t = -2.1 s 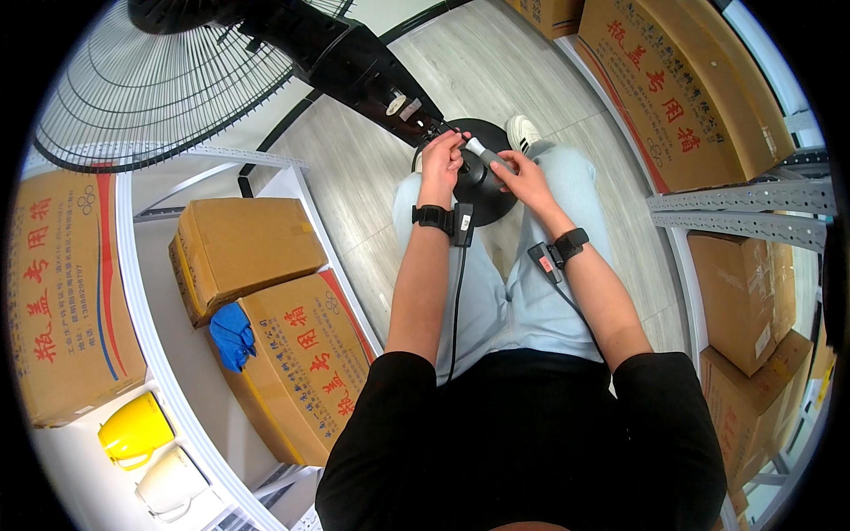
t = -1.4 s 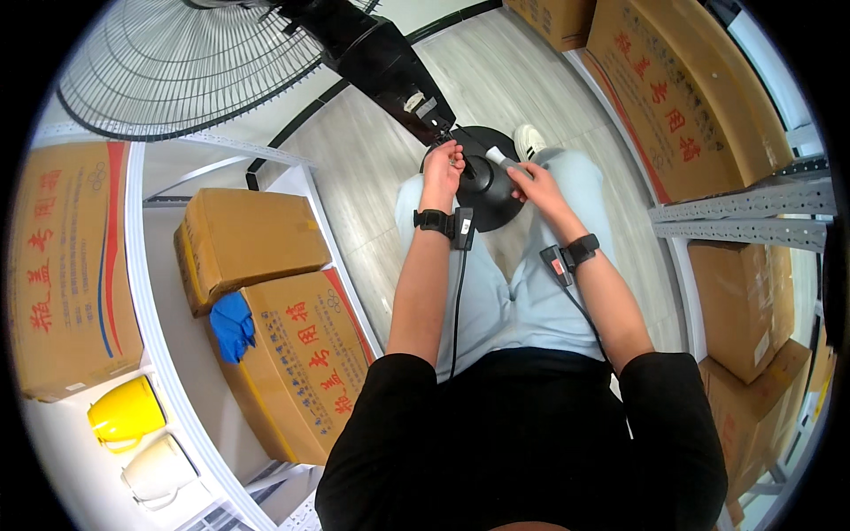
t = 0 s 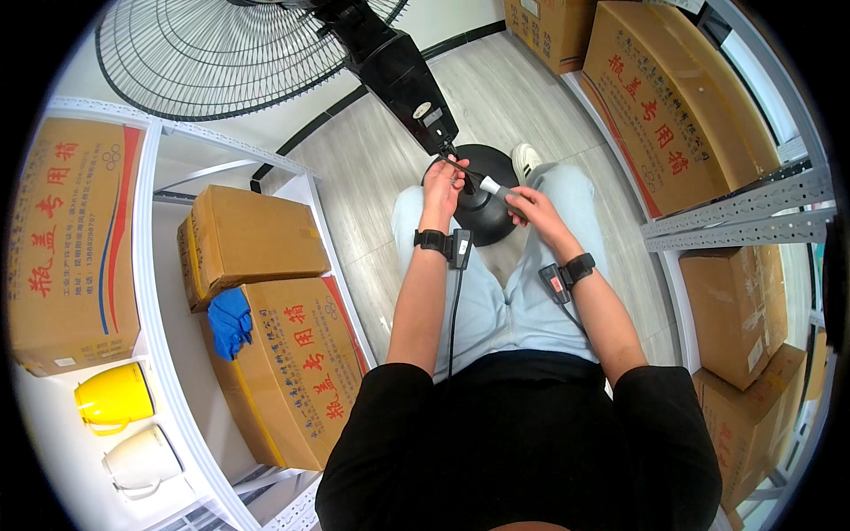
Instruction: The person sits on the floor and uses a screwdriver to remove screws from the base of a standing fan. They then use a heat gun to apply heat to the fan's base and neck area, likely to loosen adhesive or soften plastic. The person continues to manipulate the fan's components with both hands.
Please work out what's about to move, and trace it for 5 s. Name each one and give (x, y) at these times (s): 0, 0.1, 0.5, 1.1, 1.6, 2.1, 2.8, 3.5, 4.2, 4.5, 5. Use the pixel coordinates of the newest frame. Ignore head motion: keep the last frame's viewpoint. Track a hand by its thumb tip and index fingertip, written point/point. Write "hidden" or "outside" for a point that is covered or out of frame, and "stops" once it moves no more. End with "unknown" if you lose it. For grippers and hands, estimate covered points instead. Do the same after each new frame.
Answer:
gray and white screwdriver: (491, 186) (493, 185) (494, 182) (492, 185) (492, 184) (485, 184) (468, 177) (460, 170) stops
left hand: (453, 158)/(455, 157) (452, 156)/(455, 157) (442, 155)/(446, 149) (437, 153)/(438, 148) (435, 151)/(437, 144) (428, 145)/(434, 140) (420, 139)/(427, 133) (428, 143)/(441, 132) (439, 145)/(452, 137) stops
right hand: (509, 197)/(504, 198) (510, 197)/(505, 197) (512, 194)/(507, 195) (510, 197)/(506, 196) (505, 200)/(507, 193) (497, 204)/(503, 191) (477, 194)/(484, 191) (481, 175)/(468, 181) (487, 176)/(477, 179) (483, 183)/(482, 181) (482, 186)/(479, 183)

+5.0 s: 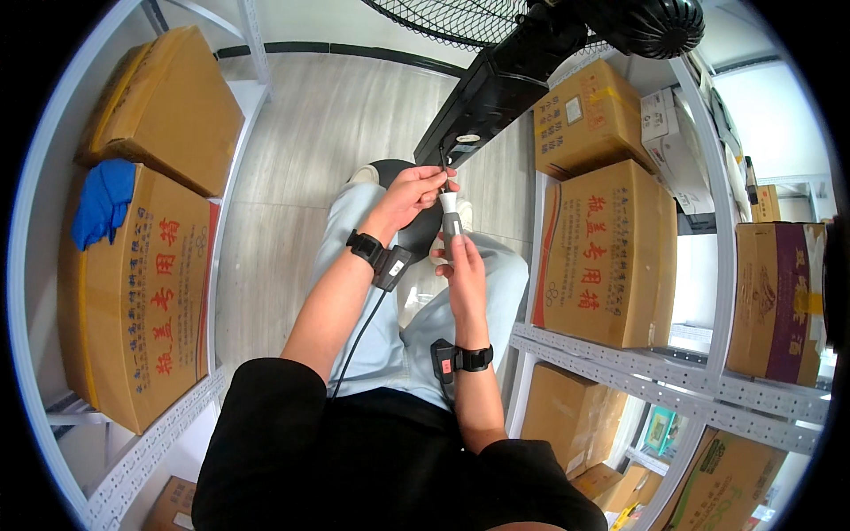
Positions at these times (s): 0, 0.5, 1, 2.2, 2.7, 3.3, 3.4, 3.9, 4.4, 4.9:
right hand: (457, 238)/(450, 230) (463, 235)/(456, 224) (460, 237)/(457, 227) (463, 237)/(457, 227) (459, 235)/(459, 227) (457, 238)/(458, 228) (453, 240)/(459, 229) (463, 238)/(458, 228) (466, 237)/(461, 230) (484, 235)/(468, 227)

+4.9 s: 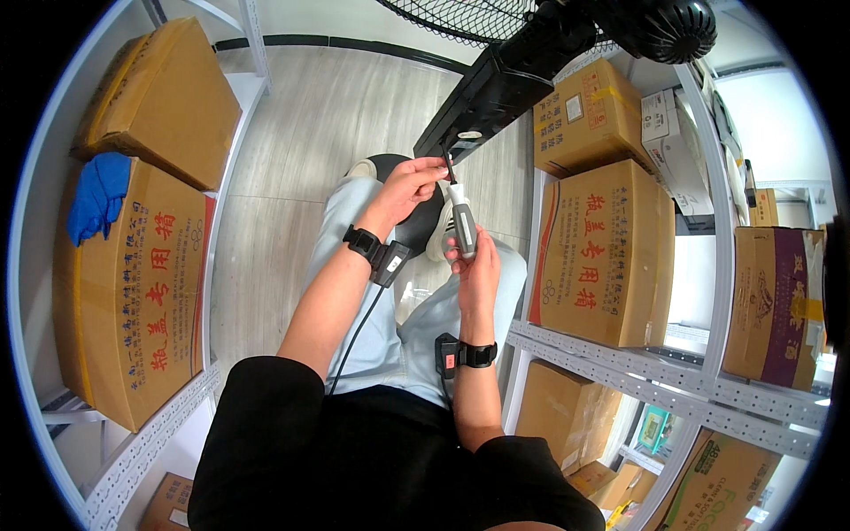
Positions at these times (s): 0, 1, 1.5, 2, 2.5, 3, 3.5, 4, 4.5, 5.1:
right hand: (483, 232)/(467, 223) (456, 237)/(462, 226) (466, 233)/(461, 225) (470, 232)/(461, 226) (467, 235)/(460, 228) (459, 234)/(462, 227) (462, 233)/(464, 225) (468, 232)/(460, 226) (462, 234)/(462, 227) (464, 227)/(458, 222)

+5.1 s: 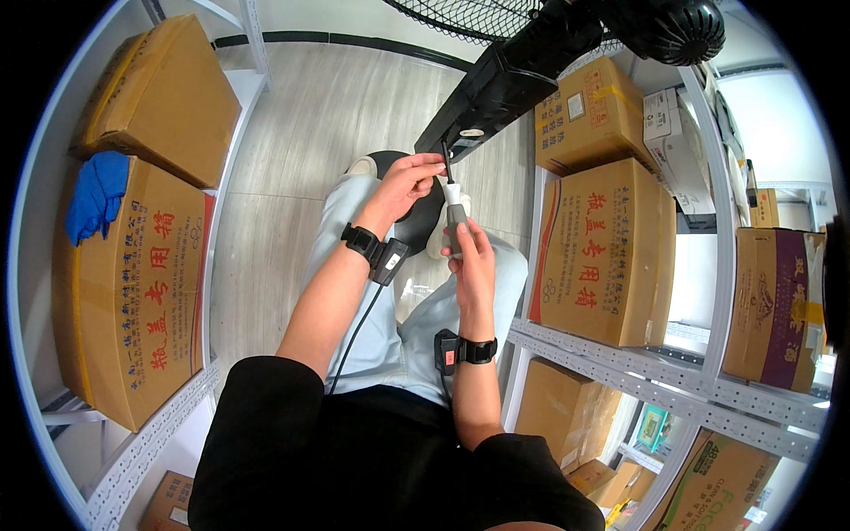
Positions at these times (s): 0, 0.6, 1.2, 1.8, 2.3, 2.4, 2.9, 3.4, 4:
gray and white screwdriver: (453, 196) (462, 219) (443, 229) (446, 231) (441, 232) (442, 232) (443, 231) (443, 232) (452, 236)
left hand: (438, 167)/(443, 160) (429, 169)/(437, 165) (419, 167)/(426, 169) (425, 160)/(425, 178) (417, 158)/(427, 169) (415, 162)/(425, 168) (421, 160)/(428, 166) (422, 160)/(431, 168) (439, 165)/(446, 173)
right hand: (464, 225)/(459, 219) (470, 244)/(464, 233) (457, 251)/(447, 240) stops

